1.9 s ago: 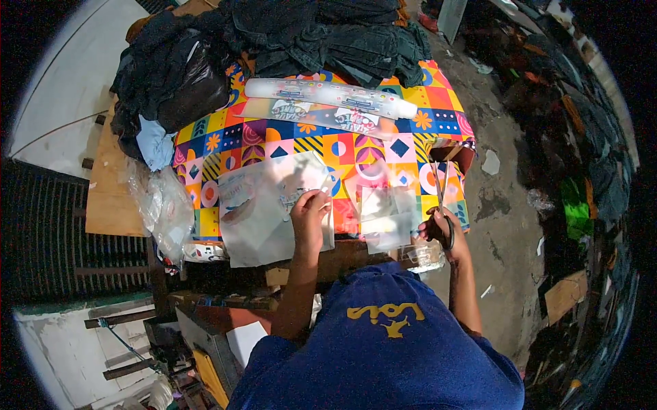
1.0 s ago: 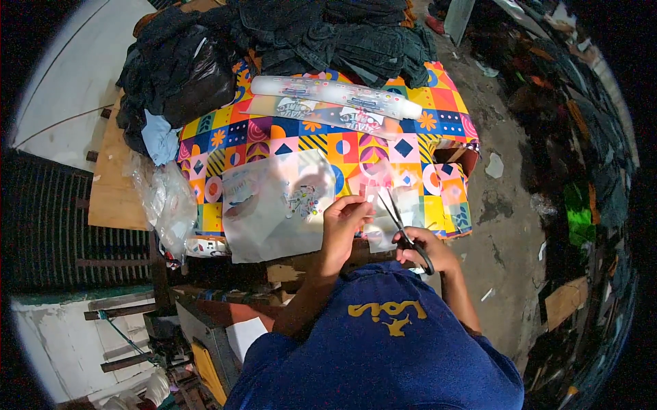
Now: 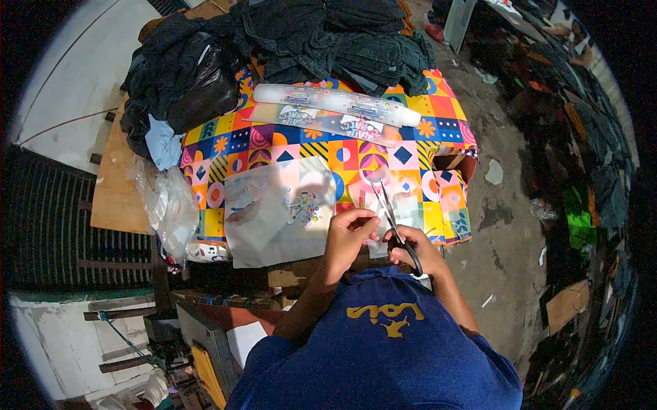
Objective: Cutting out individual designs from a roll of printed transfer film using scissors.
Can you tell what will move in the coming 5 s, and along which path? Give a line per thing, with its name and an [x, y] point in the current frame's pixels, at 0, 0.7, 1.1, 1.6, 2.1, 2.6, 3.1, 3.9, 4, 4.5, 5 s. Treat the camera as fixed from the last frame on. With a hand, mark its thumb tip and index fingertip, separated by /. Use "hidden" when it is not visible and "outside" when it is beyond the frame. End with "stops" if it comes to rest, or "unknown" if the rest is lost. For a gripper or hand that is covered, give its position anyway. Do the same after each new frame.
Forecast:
small piece of transfer film: [376, 208] [374, 207] [363, 200] [373, 206] [376, 209] [377, 212] [379, 216] [378, 219] [379, 219] [380, 221] [380, 225]
left hand: [377, 220]/[377, 218] [374, 217]/[373, 215] [367, 215]/[359, 217] [371, 216]/[368, 213] [371, 214]/[370, 209] [375, 215]/[372, 211] [375, 217]/[374, 214] [377, 222]/[375, 218] stops

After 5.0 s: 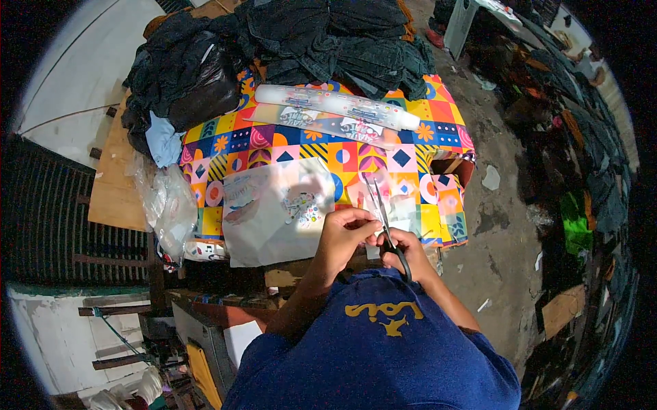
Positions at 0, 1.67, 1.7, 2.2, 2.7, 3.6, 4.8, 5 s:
small piece of transfer film: [380, 223] [372, 220] [372, 220] [369, 212] [376, 215] stops

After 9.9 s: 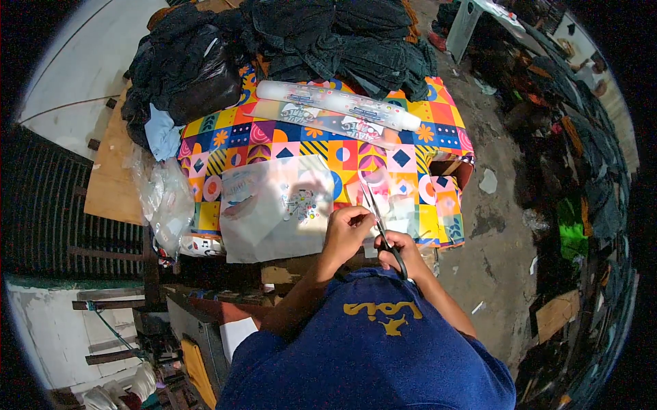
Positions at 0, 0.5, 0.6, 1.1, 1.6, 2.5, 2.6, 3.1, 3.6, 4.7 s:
black-handled scissors: [381, 230] [381, 231] [381, 231] [392, 237] [391, 249] [398, 262] [397, 263] [396, 266] [396, 265] [412, 257]
small piece of transfer film: [375, 218] [375, 219] [375, 220] [365, 222] [350, 231] [381, 236] [382, 241] [390, 252] hidden [386, 238]
left hand: [373, 217]/[373, 222] [371, 218]/[373, 224] [370, 218]/[374, 224] [367, 223]/[367, 228] [349, 232]/[349, 234] [376, 244]/[377, 234] [379, 248]/[381, 240] [384, 257]/[386, 250] unknown
right hand: [376, 256]/[375, 247] [373, 257]/[375, 250] [373, 257]/[376, 250] [383, 250]/[385, 254] [381, 268]/[385, 269] [385, 296]/[389, 281] [384, 298]/[388, 282] [385, 303]/[385, 280] [383, 300]/[387, 283] [395, 279]/[399, 273]

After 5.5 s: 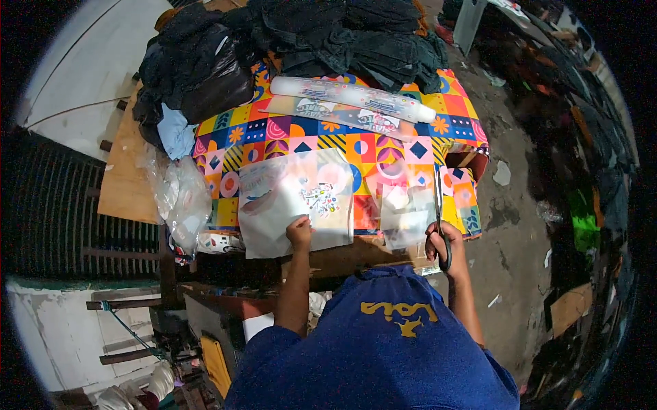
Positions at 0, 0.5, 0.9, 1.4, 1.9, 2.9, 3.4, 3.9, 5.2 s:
black-handled scissors: [439, 220] [429, 201] [433, 203] [442, 210] [434, 196] [426, 206] [412, 164] [404, 132] [417, 167]
roll of printed transfer film: [353, 97] [353, 97] [353, 97] [358, 96] [361, 96] [360, 106] [351, 112] [338, 104] [356, 114]
left hand: [308, 219]/[307, 216] [307, 201]/[305, 200] [333, 172]/[332, 161] [377, 134]/[372, 131] [380, 107]/[373, 102] [327, 181]/[323, 177] [319, 179]/[314, 171] [328, 166]/[320, 153] [335, 202]/[331, 205]
right hand: [430, 233]/[429, 236] [421, 216]/[423, 219] [423, 214]/[424, 215] [432, 218]/[434, 221] [425, 203]/[428, 206] [420, 216]/[423, 221] [410, 181]/[418, 170] [409, 141]/[413, 131] [412, 174]/[417, 170]

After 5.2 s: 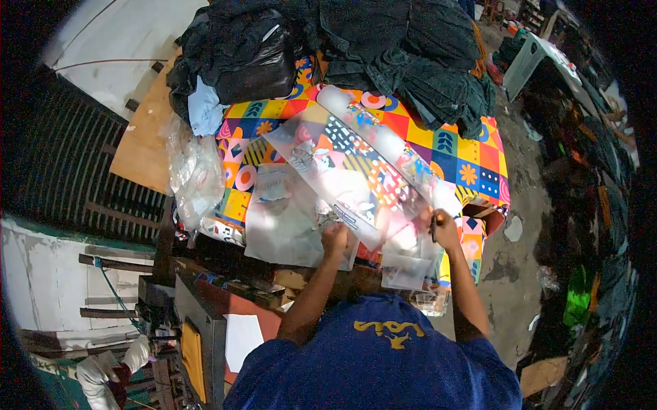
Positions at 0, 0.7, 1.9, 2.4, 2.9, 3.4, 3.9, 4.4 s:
black-handled scissors: [433, 214] [405, 249] [395, 232] [391, 226] [384, 214] [380, 202] [368, 193] [358, 189]
left hand: [346, 225]/[341, 226] [334, 217]/[325, 209] [329, 215]/[317, 207] [327, 213]/[313, 205] [324, 215]/[313, 208] [326, 216]/[317, 208] [321, 219]/[311, 213] [318, 220]/[308, 213]
right hand: [427, 221]/[433, 216] [412, 250]/[408, 264] [394, 233]/[395, 247] [390, 223]/[391, 237] [382, 211]/[382, 226] [378, 200]/[382, 216] [365, 193]/[372, 207] [355, 187]/[358, 198]

